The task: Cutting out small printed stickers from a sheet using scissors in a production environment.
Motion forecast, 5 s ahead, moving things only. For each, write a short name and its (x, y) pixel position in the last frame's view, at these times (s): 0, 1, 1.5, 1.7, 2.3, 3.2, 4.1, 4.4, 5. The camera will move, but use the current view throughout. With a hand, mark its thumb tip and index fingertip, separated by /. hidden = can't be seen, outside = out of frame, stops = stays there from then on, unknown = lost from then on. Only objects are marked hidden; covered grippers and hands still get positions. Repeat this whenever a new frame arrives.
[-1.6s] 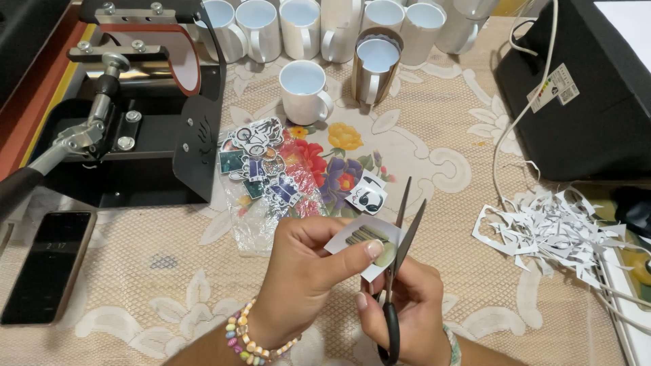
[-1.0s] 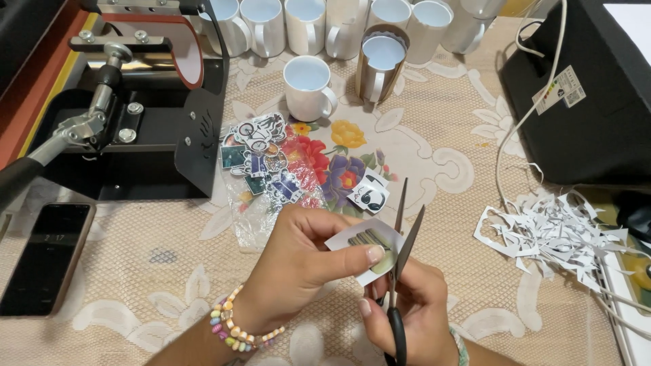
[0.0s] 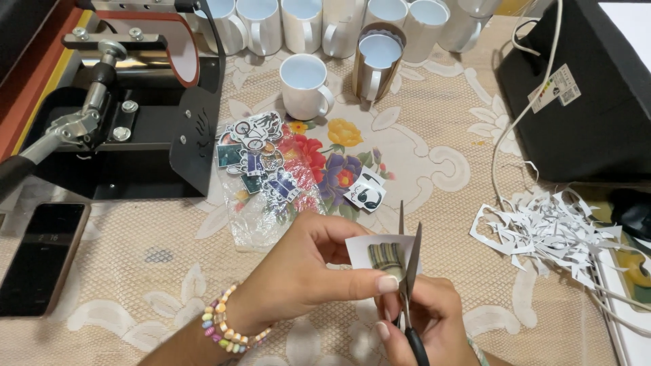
black-handled scissors: (406, 300) (397, 300) (399, 297) (399, 297) (406, 293) (410, 289) (404, 287) (392, 291) (372, 303)
green printed sticker: (384, 261) (380, 265) (381, 266) (382, 266) (384, 271) (388, 267) (382, 256) (375, 263) (351, 280)
left hand: (395, 287)/(390, 291) (386, 274)/(370, 291) (385, 274)/(368, 289) (389, 276)/(373, 296) (390, 279)/(390, 279) (392, 274)/(395, 266) (386, 251)/(386, 263) (384, 255)/(374, 289) (354, 272)/(361, 269)
right hand: (374, 320)/(398, 324) (372, 319)/(387, 320) (373, 318)/(388, 320) (373, 317)/(383, 313) (378, 314)/(387, 312) (382, 308)/(394, 308) (374, 307)/(393, 310) (368, 310)/(385, 316) (355, 323)/(369, 322)

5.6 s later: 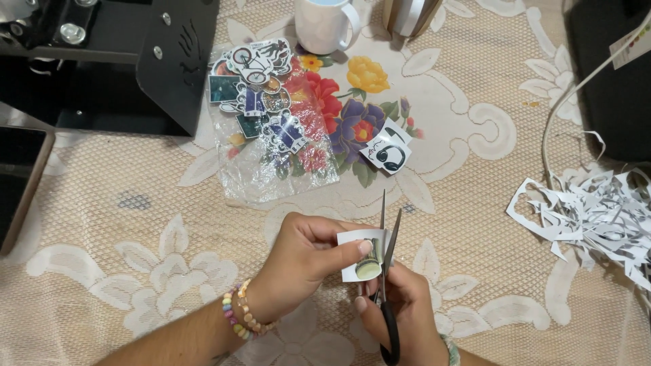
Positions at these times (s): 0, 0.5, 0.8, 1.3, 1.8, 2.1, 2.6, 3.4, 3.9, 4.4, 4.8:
left hand: (371, 247)/(381, 246) (376, 253)/(387, 254) (374, 254)/(383, 251) (374, 254)/(378, 265) (370, 253)/(377, 256) (370, 254)/(377, 257) (373, 250)/(377, 251) (387, 265)/(379, 291) (386, 266)/(379, 289) (386, 262)/(383, 284) (364, 268)/(361, 265)
right hand: (356, 296)/(372, 299) (356, 306)/(374, 306) (358, 305)/(370, 304) (358, 300)/(374, 307) (357, 302)/(374, 308) (357, 304)/(375, 311) (358, 301)/(380, 311) (364, 296)/(382, 301) (367, 293)/(384, 301) (367, 299)/(383, 302) (360, 309)/(378, 313)

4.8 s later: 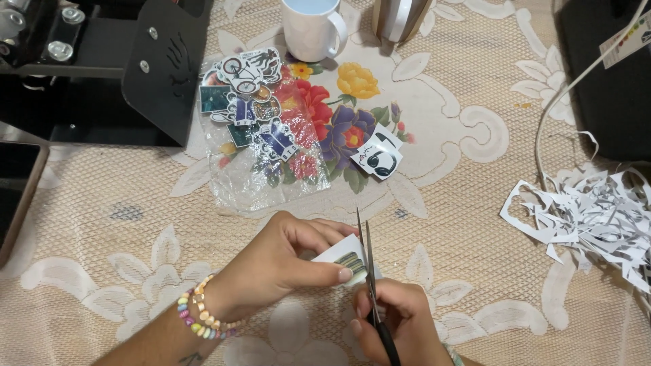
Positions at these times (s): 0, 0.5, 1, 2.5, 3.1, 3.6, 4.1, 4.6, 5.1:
left hand: (350, 277)/(348, 273) (354, 269)/(359, 257) (358, 265)/(366, 255) (359, 273)/(363, 270) (352, 276)/(353, 272) (358, 272)/(364, 262) (357, 270)/(361, 261) (356, 262)/(360, 247) (354, 254)/(356, 248)

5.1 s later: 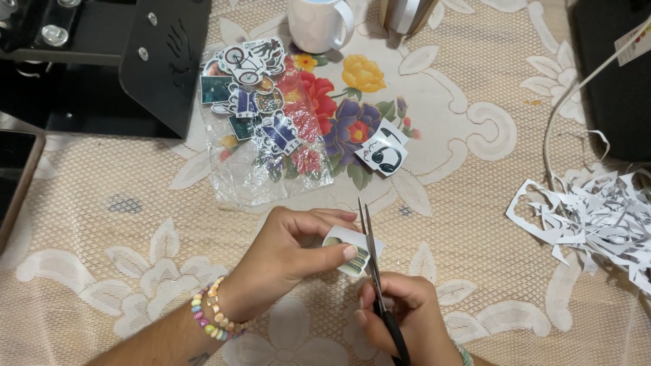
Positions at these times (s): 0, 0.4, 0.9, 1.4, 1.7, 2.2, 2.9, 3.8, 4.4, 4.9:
left hand: (357, 252)/(360, 245) (354, 241)/(352, 243) (358, 249)/(331, 273) (367, 260)/(358, 274) (366, 261)/(333, 280) (360, 264)/(336, 279) (360, 260)/(361, 252) (356, 244)/(360, 245) (356, 252)/(357, 246) (359, 256)/(358, 252)

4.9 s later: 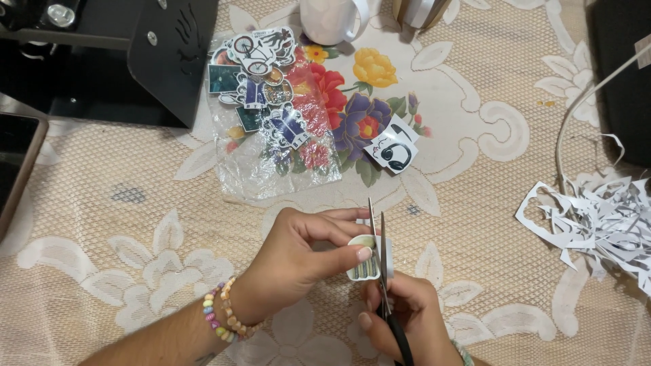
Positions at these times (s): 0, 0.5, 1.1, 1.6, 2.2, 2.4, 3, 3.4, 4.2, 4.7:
green printed sticker: (363, 257) (360, 257) (365, 263) (364, 263) (364, 266) (364, 267) (367, 269) (371, 271) (374, 268) (368, 268)

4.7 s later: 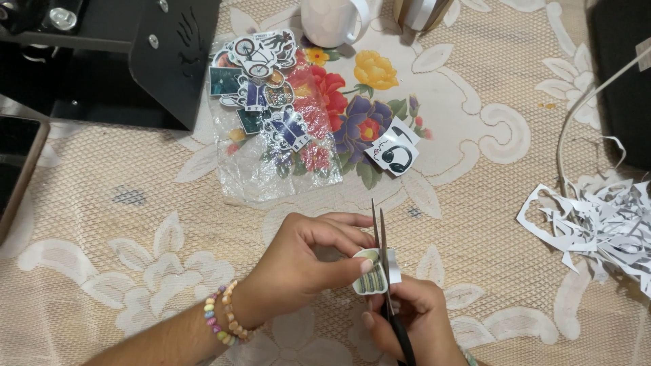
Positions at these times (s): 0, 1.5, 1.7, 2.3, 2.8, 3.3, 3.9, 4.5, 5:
black-handled scissors: (387, 291) (397, 283) (397, 283) (395, 285) (389, 289) (391, 288) (417, 279) (481, 211) (568, 244)
green printed sticker: (369, 271) (380, 262) (380, 267) (375, 266) (366, 266) (365, 257) (366, 246) (375, 260) (366, 256)
white paper offcut: hidden hidden hidden hidden hidden hidden (375, 264) (412, 221) (496, 259)
left hand: (372, 266)/(372, 259) (381, 266)/(382, 267) (380, 273)/(380, 273) (377, 272)/(375, 270) (366, 271)/(363, 267) (366, 260)/(363, 260) (364, 250)/(364, 246) (371, 265)/(374, 258) (368, 259)/(380, 249)
right hand: (364, 309)/(375, 316) (371, 302)/(384, 306) (370, 302)/(388, 306) (370, 304)/(381, 306) (364, 309)/(381, 314) (365, 309)/(382, 313) (378, 295)/(394, 296) (437, 234)/(447, 227) (499, 276)/(513, 256)

